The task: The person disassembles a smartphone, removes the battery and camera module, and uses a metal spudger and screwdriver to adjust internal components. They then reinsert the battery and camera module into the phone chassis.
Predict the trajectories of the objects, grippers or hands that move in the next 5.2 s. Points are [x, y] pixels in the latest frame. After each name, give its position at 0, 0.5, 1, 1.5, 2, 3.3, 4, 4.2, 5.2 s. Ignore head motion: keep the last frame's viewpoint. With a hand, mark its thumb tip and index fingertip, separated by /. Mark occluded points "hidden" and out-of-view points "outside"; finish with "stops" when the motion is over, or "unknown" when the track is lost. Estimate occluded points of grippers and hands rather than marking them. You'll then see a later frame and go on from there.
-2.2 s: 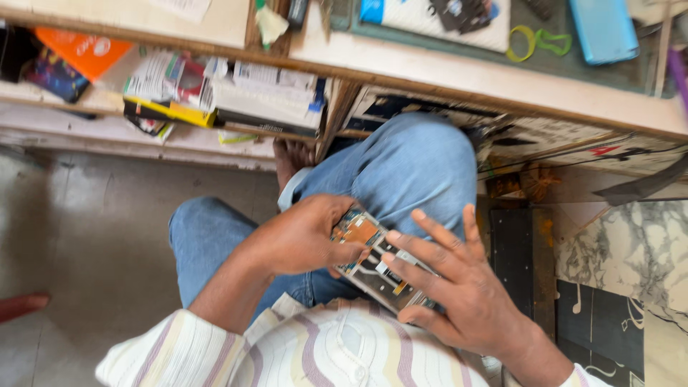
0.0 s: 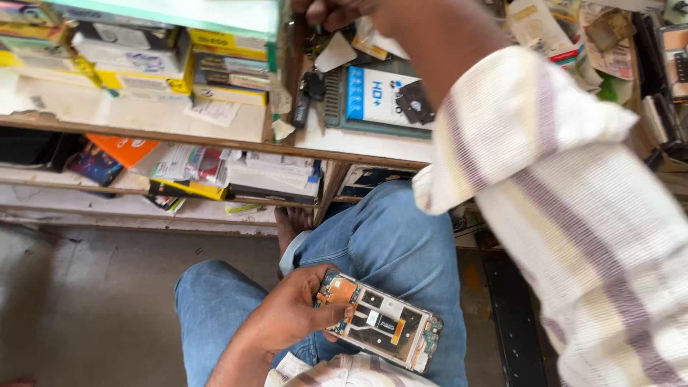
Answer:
opened smartphone chassis: [378, 321] [376, 330] [386, 300] [383, 299] [383, 301] [380, 299] [388, 324] [391, 328] [394, 301]
white and yellow phone battery: hidden [379, 123] [467, 256] [449, 246] [411, 303] [388, 301] [396, 339] [398, 342] [400, 319]
left hand: [352, 310]/[350, 297] [349, 318]/[350, 306] [358, 295]/[358, 286] [354, 294]/[353, 285] [359, 294]/[358, 285] [360, 296]/[357, 287] [363, 319]/[363, 302] [370, 320]/[368, 305] [390, 304]/[394, 284]

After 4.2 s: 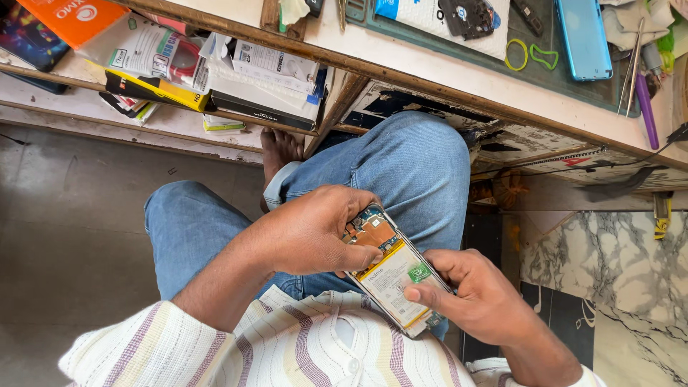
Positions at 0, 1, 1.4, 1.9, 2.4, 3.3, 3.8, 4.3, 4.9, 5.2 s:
opened smartphone chassis: [394, 269] [400, 243] [401, 250] [403, 251] [401, 255] [407, 258] [402, 255] [404, 256] [399, 254] [394, 251]
white and yellow phone battery: [401, 284] [405, 261] [404, 271] [404, 272] [404, 275] [406, 278] [402, 275] [403, 274] [400, 274] [395, 267]
left hand: [378, 260]/[375, 243] [402, 245]/[407, 224] [401, 253]/[400, 234] [406, 256]/[398, 242] [405, 258]/[401, 238] [407, 263]/[393, 253] [401, 258]/[391, 249] [403, 258]/[395, 244] [397, 257]/[396, 238] [390, 246]/[397, 225]
right hand: [409, 292]/[399, 287] [411, 279]/[402, 257] [422, 245]/[420, 220] [420, 243]/[417, 227] [419, 249]/[417, 224] [424, 249]/[419, 232] [421, 246]/[415, 227] [421, 248]/[414, 223] [412, 247]/[412, 228] [508, 67]/[506, 40]

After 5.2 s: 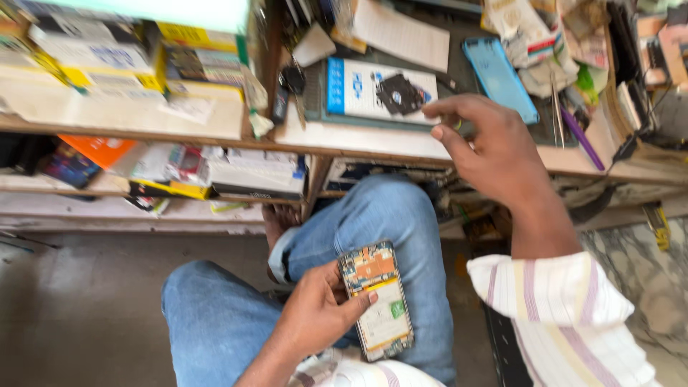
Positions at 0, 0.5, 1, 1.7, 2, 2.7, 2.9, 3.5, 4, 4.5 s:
opened smartphone chassis: [377, 301] [377, 296] [382, 296] [384, 295] [382, 297] [386, 298] [385, 296] [384, 297] [388, 299] [397, 313]
white and yellow phone battery: [381, 316] [381, 309] [386, 310] [388, 308] [387, 311] [391, 312] [390, 312] [389, 311] [392, 315] [400, 328]
black motherboard and camera cover: [401, 95] [404, 93] [430, 187] [429, 233] [427, 235] [402, 257] [388, 261] [374, 264] [382, 267] [393, 281]
left hand: [372, 297]/[377, 276] [377, 290]/[381, 271] [377, 289]/[381, 267] [379, 287]/[379, 272] [374, 278]/[379, 275] [376, 281]/[381, 266] [359, 279]/[376, 260] [353, 255]/[375, 265] [359, 260]/[377, 278] [372, 276]/[384, 281]
right hand: [435, 134]/[429, 114] [409, 127]/[390, 58] [428, 224]/[438, 162] [440, 238]/[445, 215] [439, 255]/[433, 216] [427, 279]/[414, 251] [415, 279]/[398, 257] [406, 276]/[383, 261] [421, 257]/[409, 237] [425, 271]/[414, 265]

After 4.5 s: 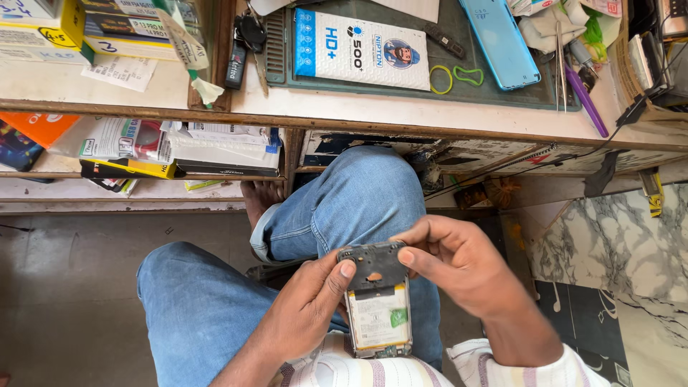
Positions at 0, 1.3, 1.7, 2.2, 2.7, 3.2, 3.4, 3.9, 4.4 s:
opened smartphone chassis: [376, 301] [377, 297] [384, 300] [386, 302] [378, 296] [368, 292] [371, 291] [366, 296] [345, 294]
white and yellow phone battery: [378, 317] [381, 314] [386, 317] [387, 320] [379, 314] [372, 307] [375, 308] [371, 315] [354, 309]
black motherboard and camera cover: [372, 267] [374, 263] [384, 270] [387, 273] [377, 262] [364, 250] [366, 247] [356, 254] [331, 256]
left hand: [348, 263]/[363, 265] [376, 270]/[375, 270] [385, 279]/[378, 283] [386, 284]/[380, 284] [374, 273]/[372, 268] [322, 237]/[362, 253] [328, 248]/[363, 251] [347, 270]/[363, 258] [345, 269]/[345, 255]
right hand: [406, 256]/[395, 248] [404, 253]/[391, 244] [418, 263]/[411, 253] [411, 267]/[399, 255] [396, 260]/[382, 241] [387, 251]/[378, 234] [388, 249]/[378, 231] [384, 258]/[369, 238] [428, 163]/[427, 163]

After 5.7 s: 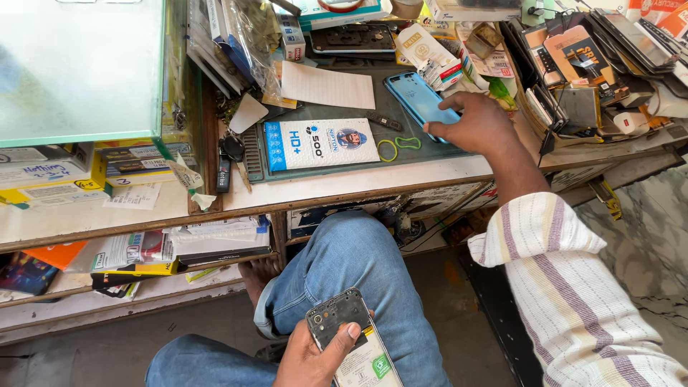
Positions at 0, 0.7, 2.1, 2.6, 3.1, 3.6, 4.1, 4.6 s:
opened smartphone chassis: [357, 350] [357, 348] [352, 346] [342, 343] [335, 340] [341, 343] [345, 345] [347, 344]
white and yellow phone battery: [365, 363] [366, 360] [361, 361] [352, 356] [346, 352] [351, 353] [353, 355] [356, 356]
black motherboard and camera cover: [339, 318] [341, 317] [334, 315] [323, 313] [315, 310] [321, 311] [325, 312] [327, 311]
white paper sheet: [328, 85] [328, 86] [336, 50] hidden hidden hidden hidden hidden
left hand: [355, 326]/[363, 319] [358, 322]/[367, 316] [350, 321]/[359, 321] [339, 319]/[348, 315] [329, 315]/[335, 300] [337, 317]/[339, 308] [342, 316]/[350, 305] [343, 315]/[351, 306]
right hand: [427, 134]/[445, 108] [368, 84]/[367, 72] [382, 35]/[384, 32] unknown

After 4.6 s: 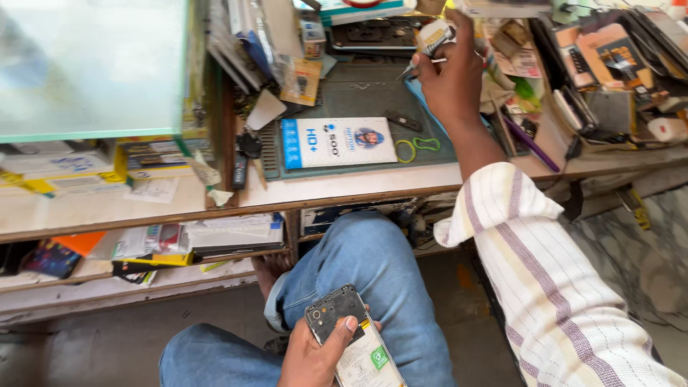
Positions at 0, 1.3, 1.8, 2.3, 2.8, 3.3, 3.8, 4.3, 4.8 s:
grey precision screwdriver: [421, 66] [408, 218] [403, 268] [399, 268] [399, 271] [387, 299] [383, 305] [377, 303] [382, 296]
right hand: [419, 56]/[451, 14] [407, 221]/[433, 164] [401, 276]/[411, 225] [396, 277]/[406, 228] [392, 284]/[406, 236] [391, 314]/[391, 272] [387, 317]/[387, 284] [383, 321]/[378, 282] [389, 315]/[387, 273]

